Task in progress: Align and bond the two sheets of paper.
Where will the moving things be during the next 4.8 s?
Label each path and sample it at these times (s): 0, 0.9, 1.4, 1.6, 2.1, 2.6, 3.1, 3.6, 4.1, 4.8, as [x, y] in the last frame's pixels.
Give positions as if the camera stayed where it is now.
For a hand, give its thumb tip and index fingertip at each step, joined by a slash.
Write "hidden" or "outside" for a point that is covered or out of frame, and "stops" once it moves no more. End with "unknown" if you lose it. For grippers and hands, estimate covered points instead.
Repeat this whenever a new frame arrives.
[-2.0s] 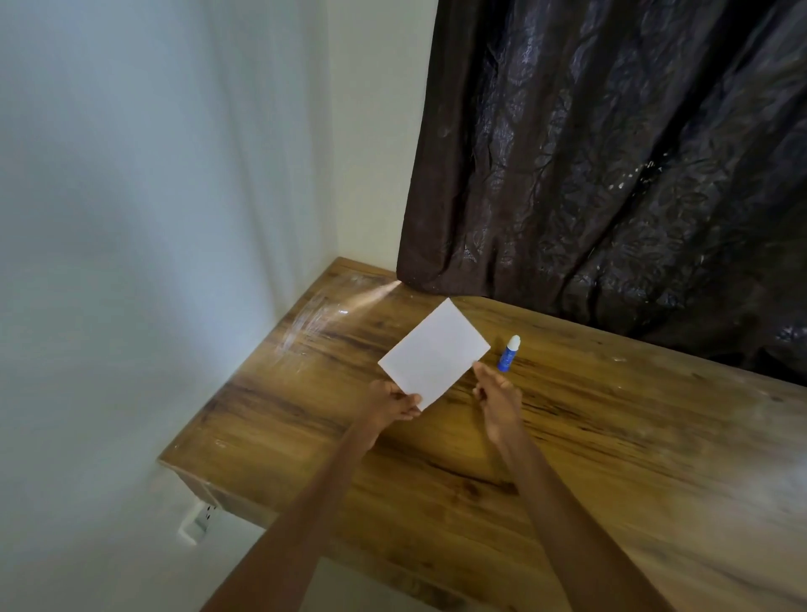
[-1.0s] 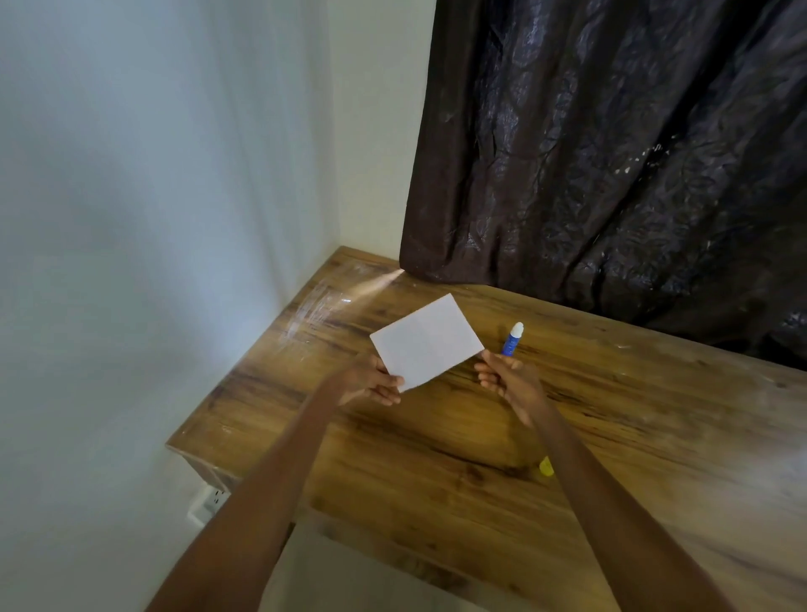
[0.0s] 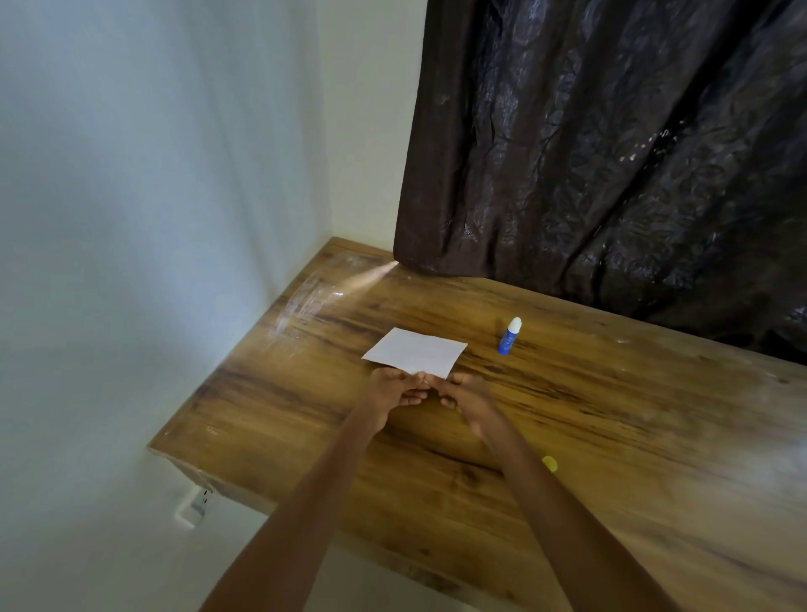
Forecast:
white paper sheets: [415, 352] [434, 353] [445, 367] [461, 380] [456, 387] [472, 382] [472, 397] [469, 409] [467, 409] [452, 396]
left hand: [424, 373]/[426, 377] [424, 378]/[420, 379] [426, 395]/[421, 392] [435, 405]/[431, 401] [437, 376]/[434, 380] [454, 373]/[447, 373] [453, 355]/[448, 365] [456, 358]/[452, 366] [450, 377]/[451, 386] [428, 376]/[424, 378]
right hand: [426, 372]/[428, 379] [463, 368]/[465, 374] [464, 381]/[466, 380] [479, 378]/[480, 380] [486, 368]/[480, 377] [489, 351]/[489, 358] [492, 354]/[490, 363] [492, 358]/[487, 371] [506, 365]/[497, 371] [483, 409]/[484, 406]

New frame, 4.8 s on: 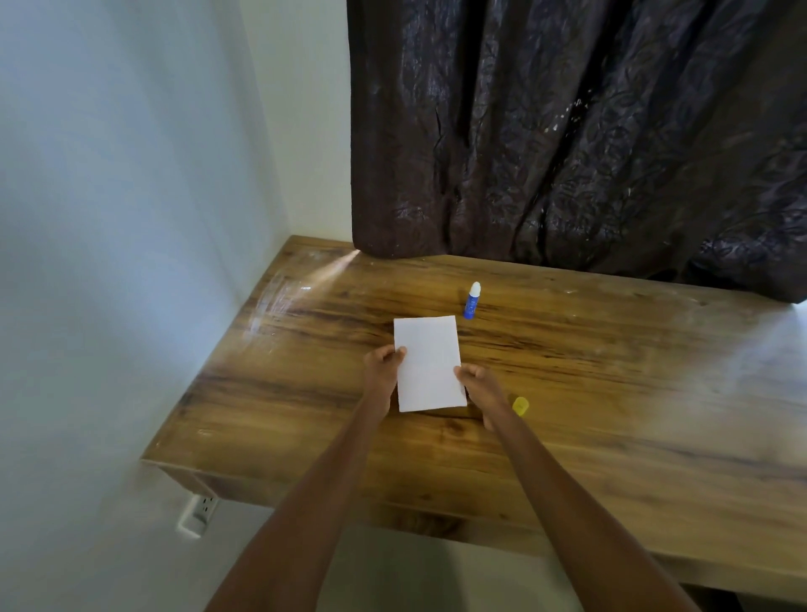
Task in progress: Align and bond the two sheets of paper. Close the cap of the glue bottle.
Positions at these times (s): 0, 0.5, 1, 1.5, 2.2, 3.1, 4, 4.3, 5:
white paper sheets: [429, 363] [417, 348] [378, 351] stops
blue glue stick: [472, 302] [472, 302] [472, 302] [472, 302] [470, 302] [462, 280] [460, 284] [462, 291] [468, 296]
left hand: [403, 347]/[400, 350] [395, 371]/[384, 369] [362, 366]/[344, 350] [373, 355]/[363, 345] [475, 307]/[463, 296] [463, 284]/[467, 279] [462, 286]/[464, 279] [464, 292]/[466, 284] [469, 294]/[474, 285]
right hand: [458, 368]/[458, 367] [440, 380]/[448, 374] [401, 371]/[409, 363] [422, 355]/[423, 355] [484, 320]/[486, 307] [460, 302]/[455, 295] [454, 305]/[451, 298] [454, 310]/[463, 305] [468, 313]/[461, 313]

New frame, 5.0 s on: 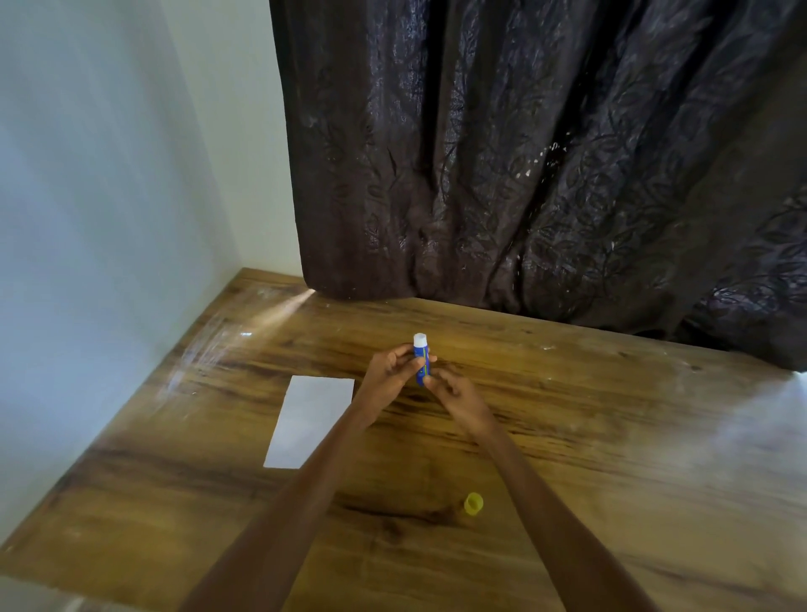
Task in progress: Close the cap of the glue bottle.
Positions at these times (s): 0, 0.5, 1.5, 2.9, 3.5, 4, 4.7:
blue glue stick: [421, 360] [419, 363] [420, 383] [435, 475] [464, 451] [455, 428] [438, 407]
yellow glue cap: [473, 503] [473, 503] [473, 503] hidden [477, 410] [467, 399] [439, 386]
left hand: [422, 359]/[429, 348] [420, 364]/[425, 352] [421, 385]/[426, 366] [444, 468]/[434, 440] [474, 445]/[470, 422] [458, 424]/[455, 407] [435, 406]/[434, 389]
right hand: [421, 380]/[416, 377] [414, 386]/[423, 381] [408, 399]/[423, 396] [458, 499]/[460, 489] [483, 414]/[479, 404] [452, 396]/[466, 393] [437, 402]/[443, 387]

